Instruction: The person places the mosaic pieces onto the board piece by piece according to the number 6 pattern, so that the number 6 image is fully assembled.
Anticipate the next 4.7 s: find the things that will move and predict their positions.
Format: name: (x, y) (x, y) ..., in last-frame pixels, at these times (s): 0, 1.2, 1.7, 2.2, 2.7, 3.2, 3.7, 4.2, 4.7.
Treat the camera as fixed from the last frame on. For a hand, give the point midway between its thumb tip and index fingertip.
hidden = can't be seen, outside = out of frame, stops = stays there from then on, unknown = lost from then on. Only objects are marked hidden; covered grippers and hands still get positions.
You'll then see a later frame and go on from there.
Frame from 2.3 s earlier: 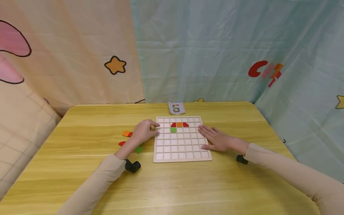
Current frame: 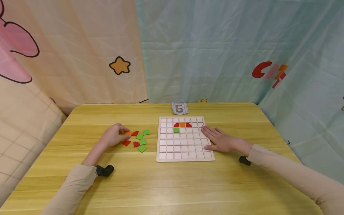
orange square tile: (128, 134) (157, 130) (168, 131) (174, 134) stops
left hand: (127, 134) (157, 131) (168, 133) (175, 136) (177, 136) (177, 136) (168, 132) (154, 130) (143, 131)

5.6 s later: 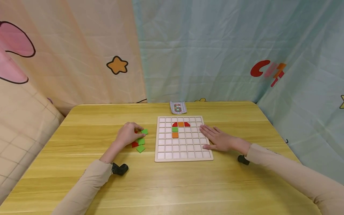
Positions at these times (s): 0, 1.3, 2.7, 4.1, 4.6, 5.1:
green square tile: (145, 132) (160, 129) (182, 134) stops
left hand: (142, 133) (158, 130) (181, 135) (166, 134) (151, 133) (137, 133)

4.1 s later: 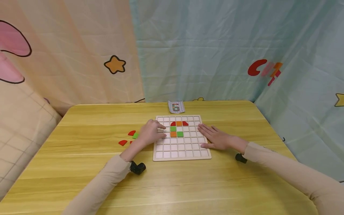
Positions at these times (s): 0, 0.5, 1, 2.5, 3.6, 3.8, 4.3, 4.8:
red quarter-circle tile: (132, 133) (132, 133) (132, 133) (132, 131) (132, 131) (132, 131) (137, 128) (149, 128)
left hand: (164, 133) (150, 132) (135, 133) (131, 132) (129, 132) (129, 132) (134, 130) (147, 130)

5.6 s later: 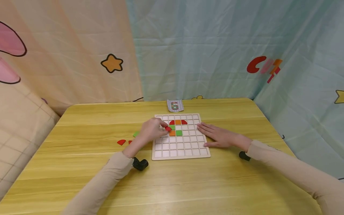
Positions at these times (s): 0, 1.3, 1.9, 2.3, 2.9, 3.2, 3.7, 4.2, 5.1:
red quarter-circle tile: (168, 129) (186, 132) stops
left hand: (166, 130) (184, 132) (184, 133) (184, 134) (182, 133) (177, 133) (164, 131) (150, 132) (134, 134)

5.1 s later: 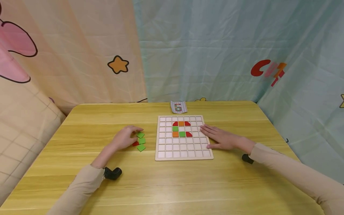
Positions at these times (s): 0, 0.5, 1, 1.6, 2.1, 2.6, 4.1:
green square tile: (141, 135) (141, 134) (140, 134) (141, 135) (143, 133) (154, 131) (187, 137)
left hand: (138, 134) (139, 135) (138, 135) (139, 136) (141, 135) (153, 133) (186, 138)

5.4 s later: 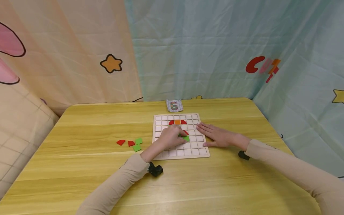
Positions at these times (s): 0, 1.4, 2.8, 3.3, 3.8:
left hand: (185, 140) (159, 133) (131, 142) stops

